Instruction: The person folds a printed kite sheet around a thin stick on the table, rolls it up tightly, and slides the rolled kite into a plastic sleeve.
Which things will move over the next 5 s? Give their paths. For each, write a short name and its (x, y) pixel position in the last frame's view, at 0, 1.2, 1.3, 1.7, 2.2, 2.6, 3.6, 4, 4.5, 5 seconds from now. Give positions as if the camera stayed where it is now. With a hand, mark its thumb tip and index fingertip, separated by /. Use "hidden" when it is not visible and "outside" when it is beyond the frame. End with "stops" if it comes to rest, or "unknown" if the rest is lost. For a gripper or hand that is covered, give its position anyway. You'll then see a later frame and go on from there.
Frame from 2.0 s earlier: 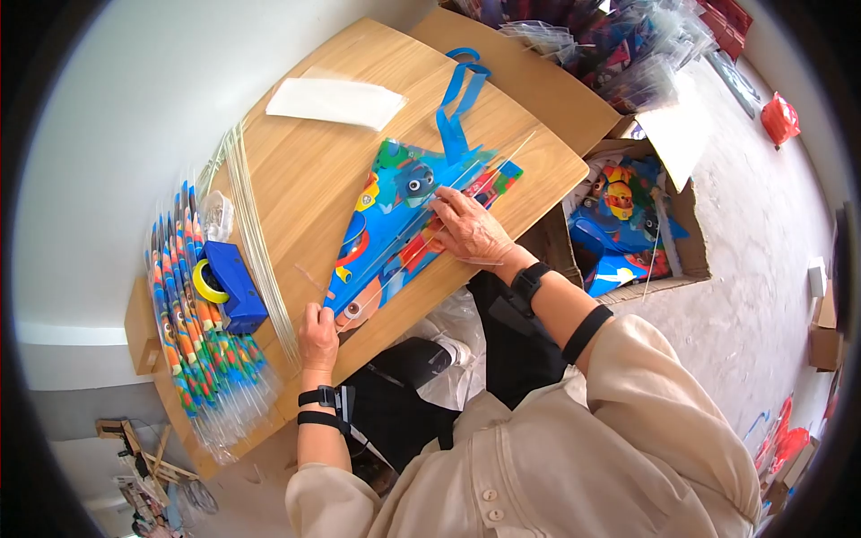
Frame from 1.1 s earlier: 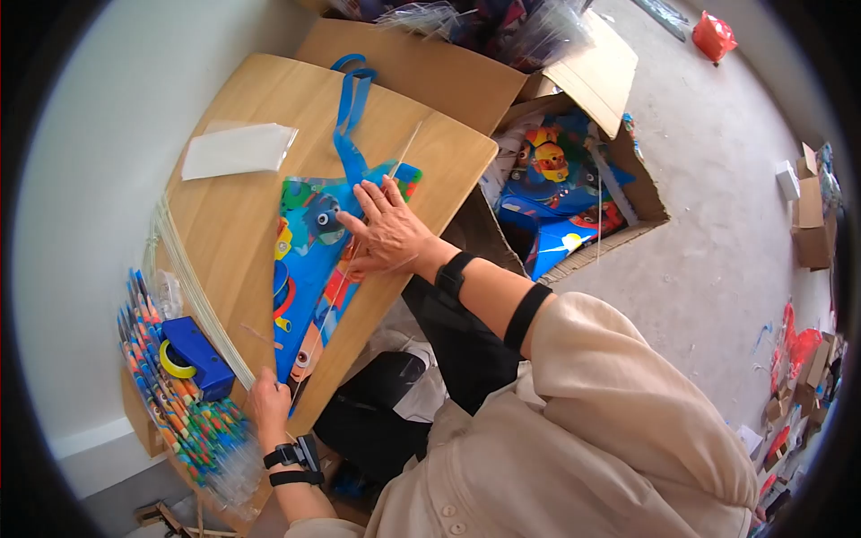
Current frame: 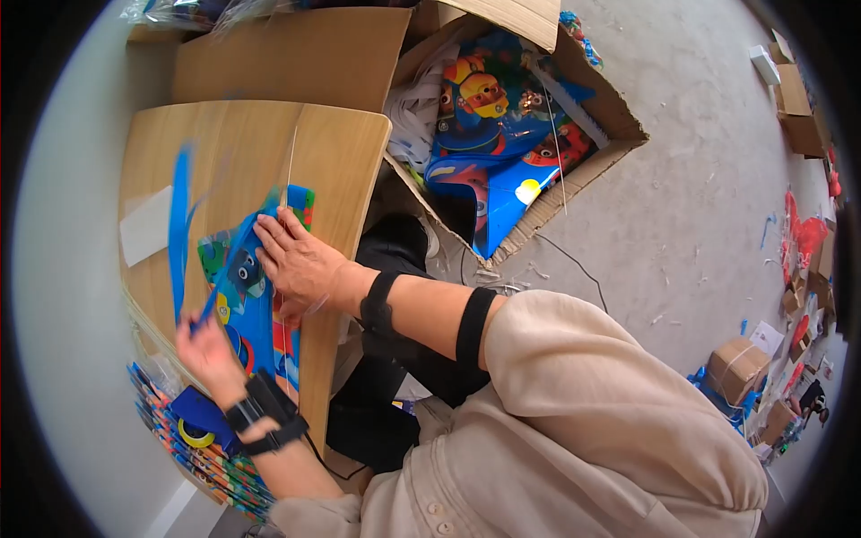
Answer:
blue cartoon-printed kite: (262, 296) (255, 297) (255, 298) (261, 309) (256, 290) (254, 307) (251, 340) (258, 338) (254, 336) (255, 327)
thin pale stick: (287, 276) (282, 282) (280, 284) (280, 305) (278, 304) (277, 315) (284, 340) (280, 350) stops
left hand: (183, 323)/(186, 318) (254, 293)/(244, 291) (258, 313)/(249, 309) (260, 297)/(234, 295) (237, 288)/(229, 280) (242, 343)/(240, 338) (251, 409)/(246, 401) (267, 394)/(263, 396) (258, 397)/(259, 400) (249, 368)/(256, 373)
right hand: (284, 310)/(263, 247) (282, 309)/(257, 253) (281, 309)/(257, 254) (282, 309)/(254, 255) (283, 311)/(254, 256) (278, 315)/(260, 260) (283, 309)/(250, 267) (283, 328)/(242, 310) (297, 404)/(260, 385) (299, 399)/(264, 383)

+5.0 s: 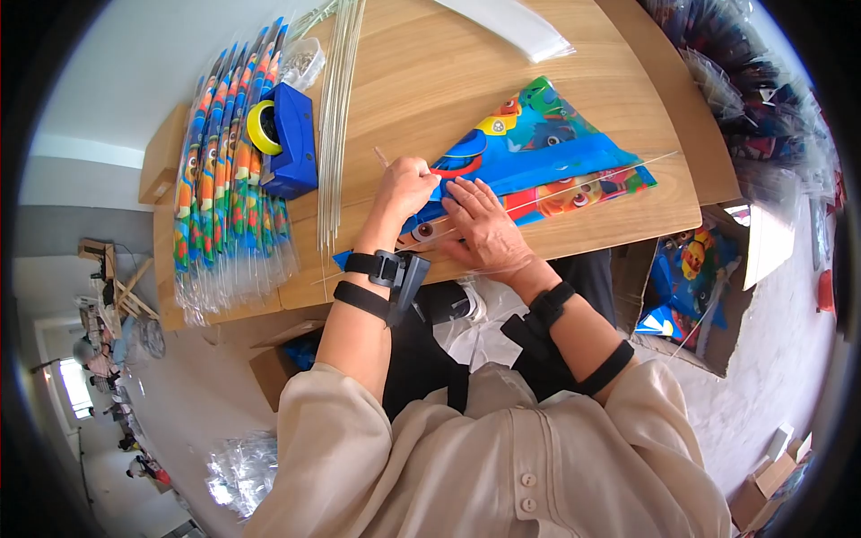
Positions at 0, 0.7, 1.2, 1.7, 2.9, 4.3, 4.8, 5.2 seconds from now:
blue cartoon-printed kite: (511, 168) (507, 172) (505, 163) (495, 162) (485, 157) (449, 220) (404, 232) (413, 219)
thin pale stick: (511, 210) (508, 210) (503, 188) hidden hidden hidden hidden hidden
clear plastic sleeve: hidden hidden hidden hidden hidden hidden (481, 2) (460, 14)
left hand: (439, 172)/(427, 181) (446, 185)/(434, 189) (445, 209)/(437, 190) (435, 182)/(422, 183) (422, 161)/(406, 173) (405, 324)/(406, 319) (374, 338)/(377, 334) (383, 327)/(386, 322)
right hand: (445, 246)/(447, 199) (534, 217)/(554, 156) (566, 180)/(562, 164) (541, 153)/(554, 151) (543, 137)/(532, 118) (474, 119)/(468, 125) (520, 44)/(538, 41) (524, 44)/(528, 47)

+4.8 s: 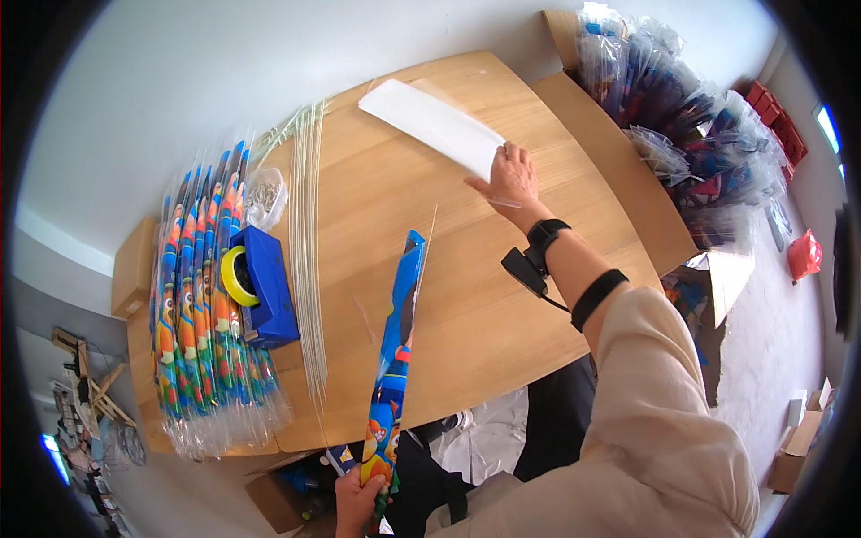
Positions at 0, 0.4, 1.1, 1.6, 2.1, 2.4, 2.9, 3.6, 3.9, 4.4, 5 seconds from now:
blue cartoon-printed kite: (391, 377) (398, 364) (453, 304) (429, 274) (387, 364) (361, 374) (374, 434) (372, 401) (385, 417) (413, 437) (458, 418)
clear plastic sleeve: (437, 128) (417, 142) (565, 166) (583, 216) (605, 220) (603, 219) (586, 255) (588, 251) (599, 267) (576, 302) (527, 308)
left hand: (382, 476)/(384, 471) (390, 466)/(391, 461) (406, 402)/(399, 402) (378, 356)/(371, 359) (361, 469)/(356, 469) (359, 477)/(357, 472) (333, 517)/(329, 513) (303, 488)/(291, 485) (317, 496)/(311, 491) (366, 506)/(362, 500) (422, 495)/(423, 488)
right hand: (478, 171)/(494, 162) (480, 168)/(484, 169) (553, 180)/(546, 173) (633, 227)/(632, 233) (611, 222)/(638, 194) (535, 252)/(551, 207) (522, 304)/(531, 281) (493, 294)/(501, 279) (496, 343)/(496, 334) (483, 409)/(485, 401) (528, 296)/(542, 279)

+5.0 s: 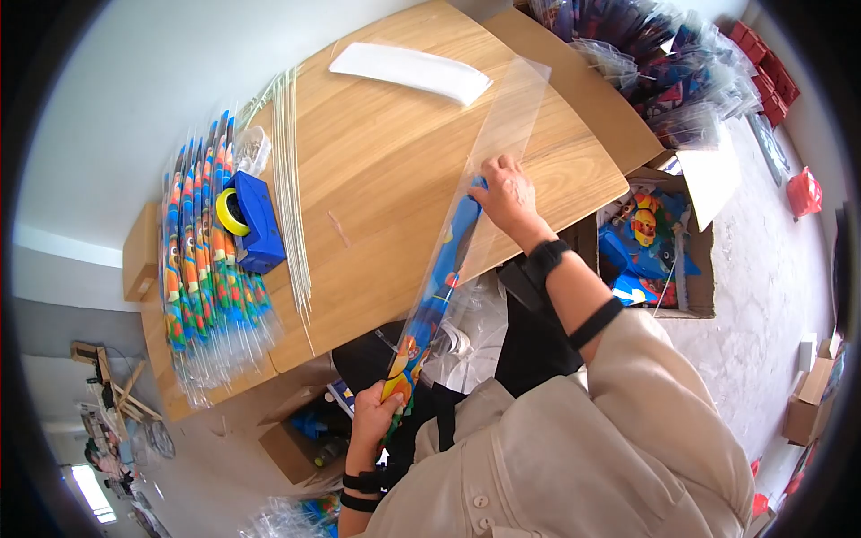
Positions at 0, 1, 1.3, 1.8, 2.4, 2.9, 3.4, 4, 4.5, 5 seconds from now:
blue cartoon-printed kite: (429, 312) (359, 246) (341, 224) (315, 209) (370, 245) (364, 246) (350, 187) (338, 185) (350, 161) (352, 173)
clear plastic sleeve: (478, 195) (372, 76) (312, 113) (255, 113) (344, 173) (343, 175) (350, 179) (343, 184) (356, 165) (364, 184)
left hand: (400, 396)/(402, 390) (380, 351)/(380, 347) (379, 292)/(381, 289) (377, 280)/(382, 278) (433, 363)/(438, 352) (427, 410)/(423, 381) (375, 314)/(372, 300) (373, 312)/(365, 289) (384, 282)/(370, 263) (396, 273)/(368, 239)
right hand: (477, 184)/(487, 167) (374, 259)/(371, 261) (351, 205)/(345, 224) (343, 213)/(351, 240) (392, 227)/(389, 242) (388, 232)/(389, 246) (386, 235)/(379, 249) (376, 263)/(377, 277) (432, 251)/(437, 254) (404, 298)/(403, 294)

